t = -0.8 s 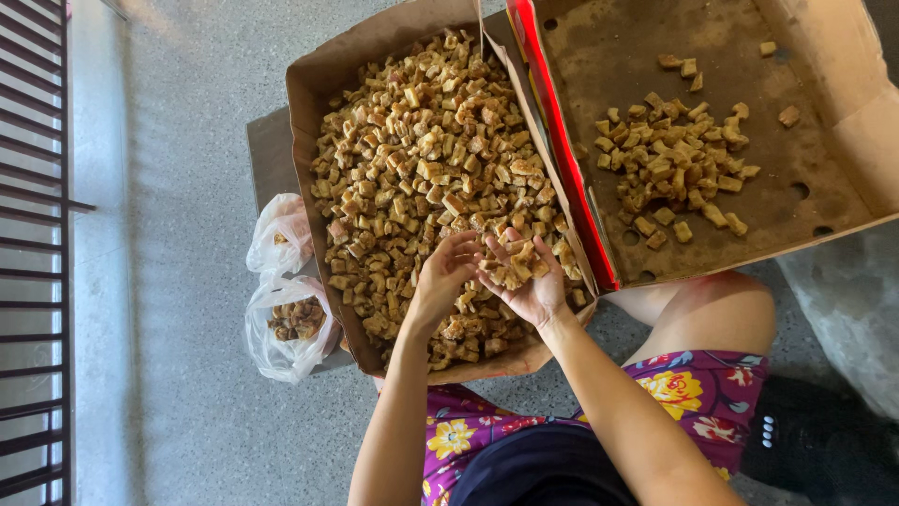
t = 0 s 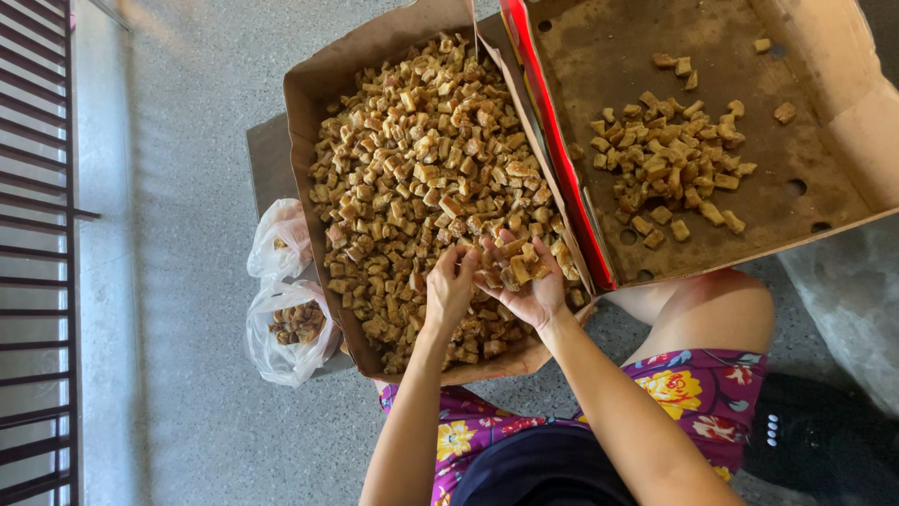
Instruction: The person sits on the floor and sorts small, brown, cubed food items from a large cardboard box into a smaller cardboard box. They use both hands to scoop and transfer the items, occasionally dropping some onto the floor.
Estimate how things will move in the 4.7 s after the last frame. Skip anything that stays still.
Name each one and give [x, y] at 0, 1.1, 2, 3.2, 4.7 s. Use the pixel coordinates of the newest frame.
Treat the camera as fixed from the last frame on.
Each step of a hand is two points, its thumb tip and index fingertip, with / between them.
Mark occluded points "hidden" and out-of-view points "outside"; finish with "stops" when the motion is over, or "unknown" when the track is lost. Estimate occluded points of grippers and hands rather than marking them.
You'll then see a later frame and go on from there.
small brown food piece: hidden hidden [494, 284] [305, 326] hidden
left hand: [470, 250]/[472, 255] [480, 262]/[489, 251] [508, 291]/[505, 268] [310, 325]/[310, 317] [523, 295]/[482, 248]
right hand: [535, 238]/[504, 230] [512, 254]/[490, 257] [541, 238]/[505, 236] [557, 245]/[526, 244] [694, 110]/[695, 100]

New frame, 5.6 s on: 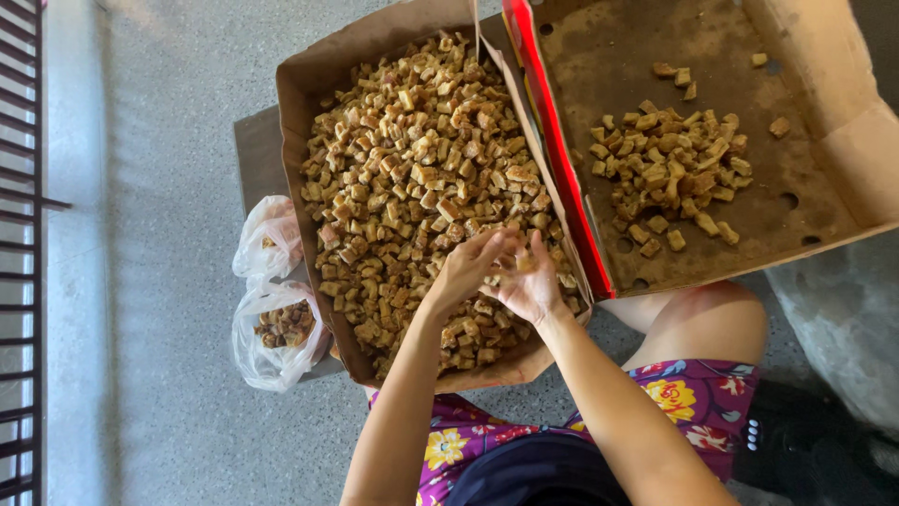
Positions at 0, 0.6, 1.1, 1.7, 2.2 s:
handful of brown food cubes: [514, 259] [520, 265] [511, 262] [526, 258] [533, 265]
left hand: [497, 243]/[511, 237] [508, 273]/[497, 253] [475, 258]/[491, 239] [474, 279]/[477, 274] [489, 271]/[515, 220]
right hand: [539, 232]/[502, 237] [532, 240]/[503, 232] [542, 236]/[508, 227] [553, 236]/[525, 226] [566, 234]/[523, 235]

